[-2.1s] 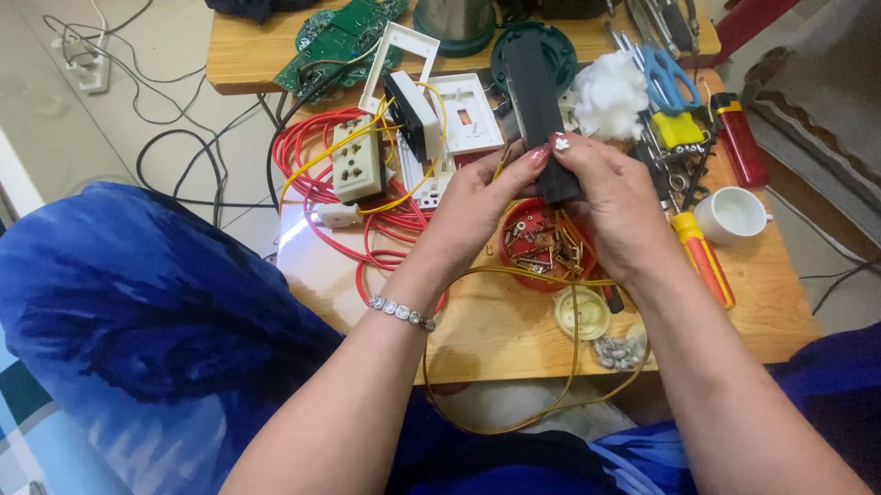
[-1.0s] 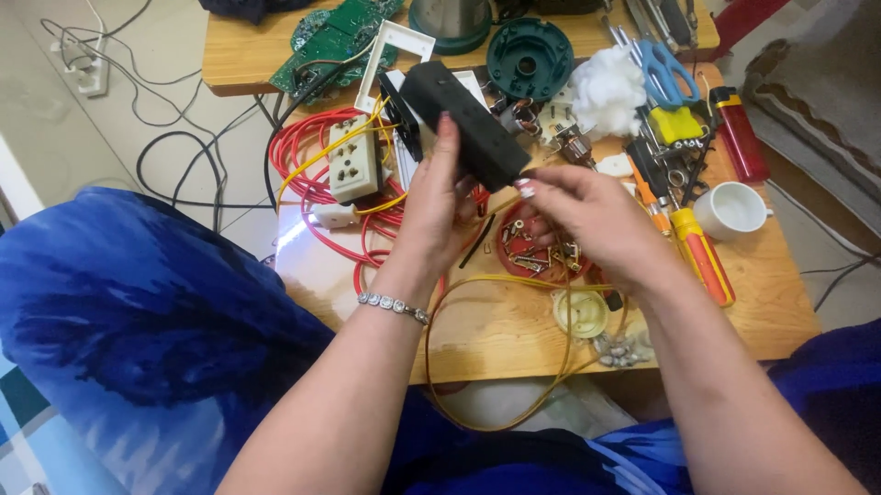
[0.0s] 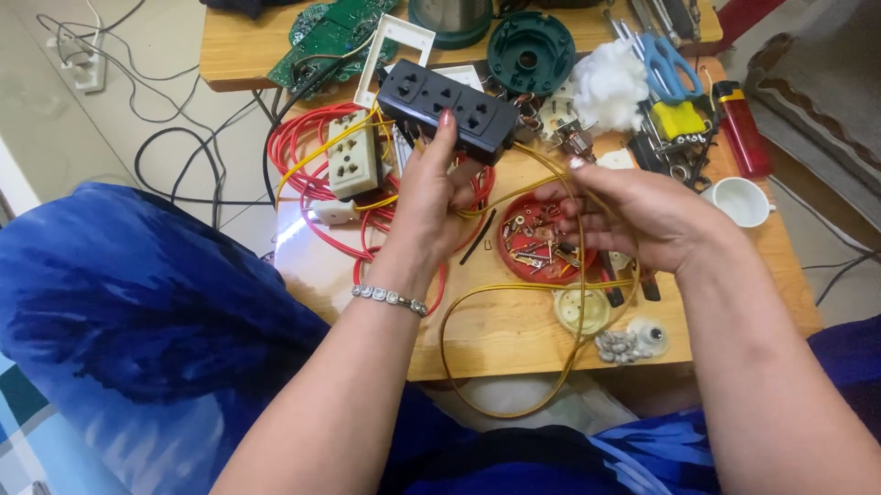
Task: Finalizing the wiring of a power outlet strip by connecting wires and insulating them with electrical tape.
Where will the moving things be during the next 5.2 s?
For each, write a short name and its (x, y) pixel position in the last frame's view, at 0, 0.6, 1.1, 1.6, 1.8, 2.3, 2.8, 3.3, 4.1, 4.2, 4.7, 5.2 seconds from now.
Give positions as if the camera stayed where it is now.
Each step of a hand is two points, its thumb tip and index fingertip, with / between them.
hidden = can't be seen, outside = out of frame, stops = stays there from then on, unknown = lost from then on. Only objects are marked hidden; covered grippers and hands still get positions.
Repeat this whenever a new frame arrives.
black power strip: (447, 109) (452, 112) (458, 98) (420, 109) (395, 108) (407, 116) (396, 117) (408, 113) (407, 135) (411, 137) (415, 135) (418, 130)
yellow electrical wire: (582, 282) (614, 292) (594, 265) (578, 283) (595, 286) (653, 274) (646, 282) (669, 273) (608, 249) (606, 245) (569, 212) (576, 207)
left hand: (444, 117)/(452, 121) (462, 123)/(458, 124) (466, 106)/(465, 133) (491, 146)/(459, 145) (470, 136)/(448, 135) (479, 138)/(460, 144) (474, 139)/(455, 137) (482, 143)/(467, 142) (487, 166)/(463, 169) (490, 169)/(465, 172) (490, 159)/(460, 163) (492, 154)/(460, 157)
right hand: (565, 166)/(545, 195) (570, 179)/(562, 174) (576, 156)/(567, 155) (569, 154)/(554, 171) (616, 156)/(573, 168) (617, 151)/(594, 177) (642, 196)/(612, 158) (640, 174)/(631, 172) (575, 134)/(581, 125) (555, 121)/(559, 111) (523, 87)/(548, 70) (560, 62)/(576, 54)

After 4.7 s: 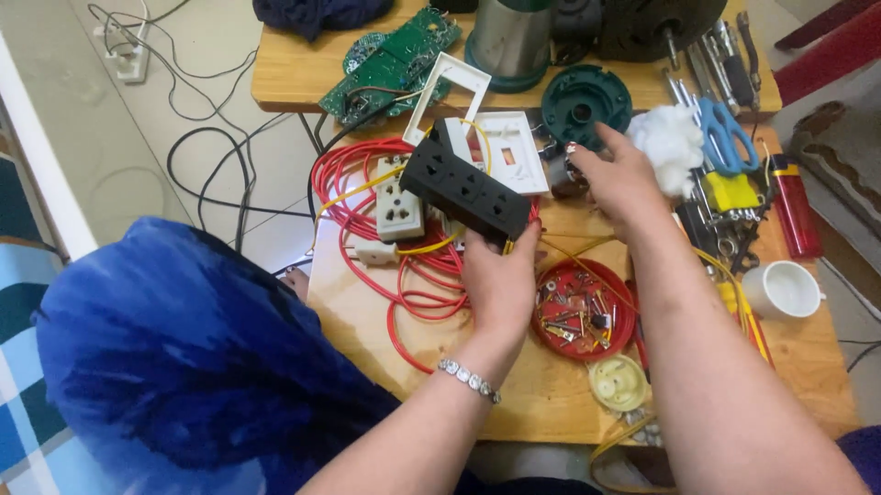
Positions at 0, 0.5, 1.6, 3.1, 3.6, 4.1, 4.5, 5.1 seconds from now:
black power strip: (465, 191) (469, 187) (476, 189) (552, 218) (552, 218) (547, 215) (532, 191) (525, 199)
yellow electrical wire: (613, 292) (620, 287) (602, 270) (695, 410) (698, 400) (721, 409) (708, 418) (694, 420)
black electrical tape roll: hidden hidden (602, 114) (651, 283) (636, 291) (634, 313) (619, 306) (621, 264)
round dark green plastic cover: (586, 107) (596, 107) (669, 101) stops
left hand: (540, 227)/(504, 221) (541, 222)/(505, 214) (555, 223)/(514, 218) (609, 291)/(605, 280) (598, 266)/(579, 264) (602, 241)/(593, 248) (593, 233)/(593, 235) (574, 254)/(571, 253)
right hand: (575, 150)/(599, 134) (616, 133)/(631, 124) (605, 139)/(611, 123) (675, 246)/(678, 220) (636, 254)/(636, 253) (640, 256)/(631, 267) (628, 254)/(619, 271) (665, 290)/(641, 225)

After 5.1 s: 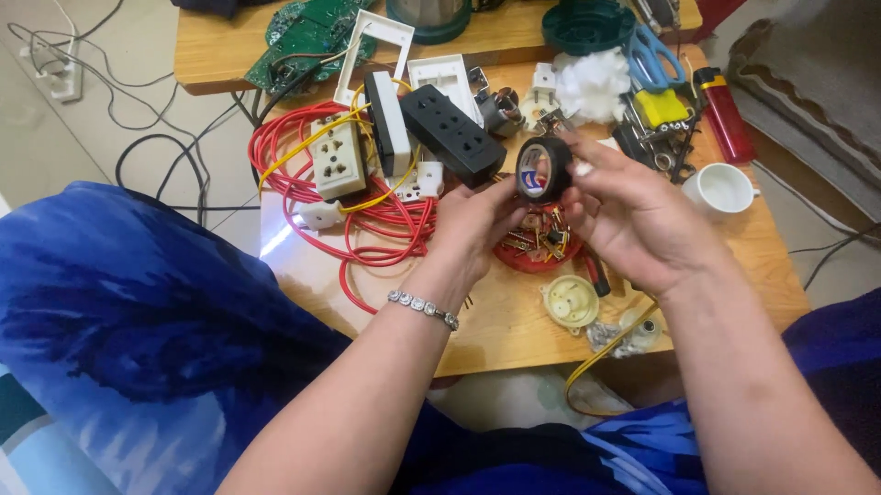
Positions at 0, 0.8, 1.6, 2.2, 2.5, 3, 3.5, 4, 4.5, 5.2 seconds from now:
black electrical tape roll: (544, 169) (551, 135) (534, 164) (533, 148) (547, 154) (542, 154) (549, 155) (538, 165) (537, 169) (520, 148)
left hand: (511, 180)/(511, 183) (545, 177)/(536, 138) (505, 135)/(531, 123) (546, 170)/(532, 136) (553, 193)/(537, 125) (551, 185)/(530, 150) (562, 198)/(544, 121) (548, 197)/(538, 138) (544, 200)/(539, 147) (554, 183)/(504, 121)
right hand: (583, 181)/(558, 131) (597, 161)/(583, 102) (559, 166)/(558, 122) (565, 164)/(554, 119) (577, 153)/(563, 114) (568, 164)/(557, 120) (578, 147)/(567, 115) (573, 153)/(561, 131) (572, 156)/(561, 132) (545, 156)/(536, 142)

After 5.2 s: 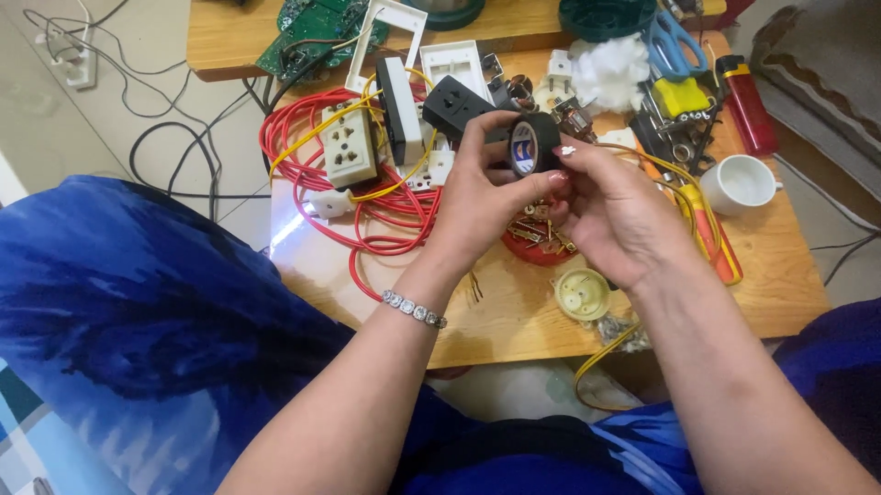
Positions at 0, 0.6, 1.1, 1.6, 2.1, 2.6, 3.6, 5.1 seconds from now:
black electrical tape roll: (534, 144) (541, 141) (548, 148) (544, 147) (543, 146) (541, 144) (542, 144) (564, 197)
left hand: (569, 180)/(517, 116) (575, 176)/(536, 97) (587, 185)/(551, 102) (564, 193)/(541, 104) (563, 189)/(540, 107) (563, 186)/(537, 104) (566, 185)/(539, 101) (548, 184)/(558, 167)
right hand: (560, 152)/(550, 138) (566, 141)/(556, 137) (572, 136)/(564, 139) (572, 154)/(556, 141) (564, 158)/(550, 138) (564, 155)/(549, 137) (570, 151)/(552, 134) (566, 220)/(564, 204)

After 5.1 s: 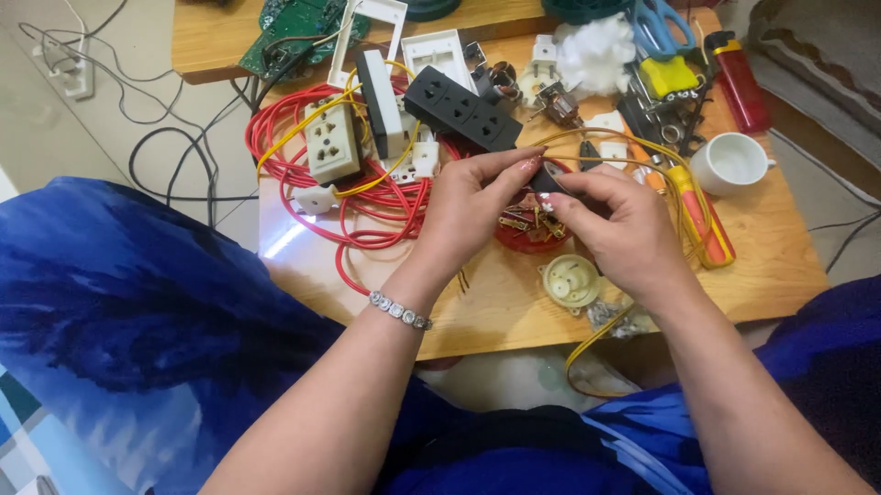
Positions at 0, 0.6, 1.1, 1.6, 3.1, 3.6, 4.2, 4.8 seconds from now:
black electrical tape roll: (551, 183) (558, 176) (560, 181) (561, 178) (597, 190) (612, 201) (609, 206) (598, 214)
left hand: (533, 170)/(543, 152) (542, 170)/(552, 148) (537, 174)/(551, 159) (540, 170)/(551, 153) (571, 185)/(586, 151) (596, 206)/(598, 163) (593, 209)/(597, 178) (590, 214)/(608, 180)
right hand: (554, 206)/(551, 190) (555, 198)/(555, 183) (555, 203)/(558, 187) (555, 195)/(557, 181) (639, 130)/(613, 180) (653, 126)/(623, 177) (638, 132)/(612, 181) (636, 127)/(608, 187)

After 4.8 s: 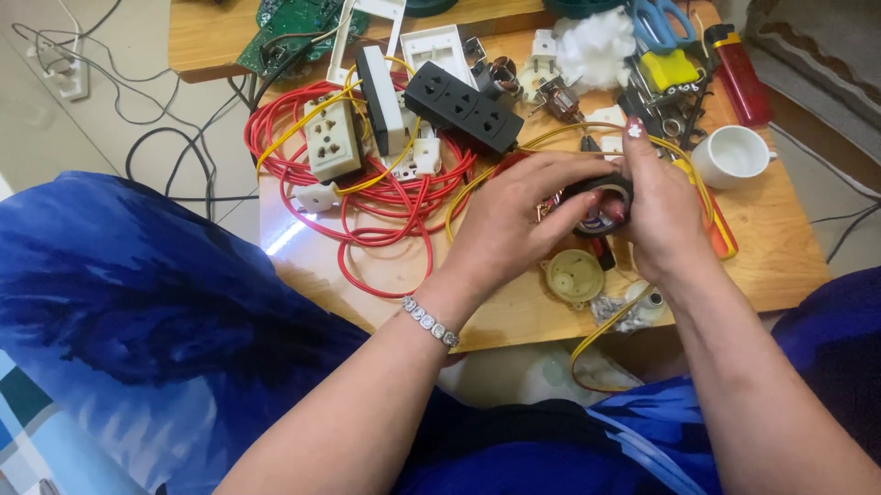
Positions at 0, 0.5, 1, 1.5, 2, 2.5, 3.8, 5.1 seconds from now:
black electrical tape roll: (599, 203) (591, 182) (567, 165) (559, 163) (531, 170) (531, 160) (524, 167) (516, 178)
left hand: (592, 203)/(610, 168) (586, 179)/(576, 156) (571, 168)/(563, 122) (522, 134)/(543, 125) (514, 130)/(534, 120) (501, 125)/(517, 104) (478, 126)/(520, 153) (504, 133)/(512, 161)
right hand: (636, 117)/(608, 178) (635, 117)/(605, 175) (609, 140)/(579, 153) (598, 147)/(576, 158) (543, 185)/(535, 164) (544, 185)/(539, 160) (553, 175)/(545, 148) (530, 190)/(519, 166)

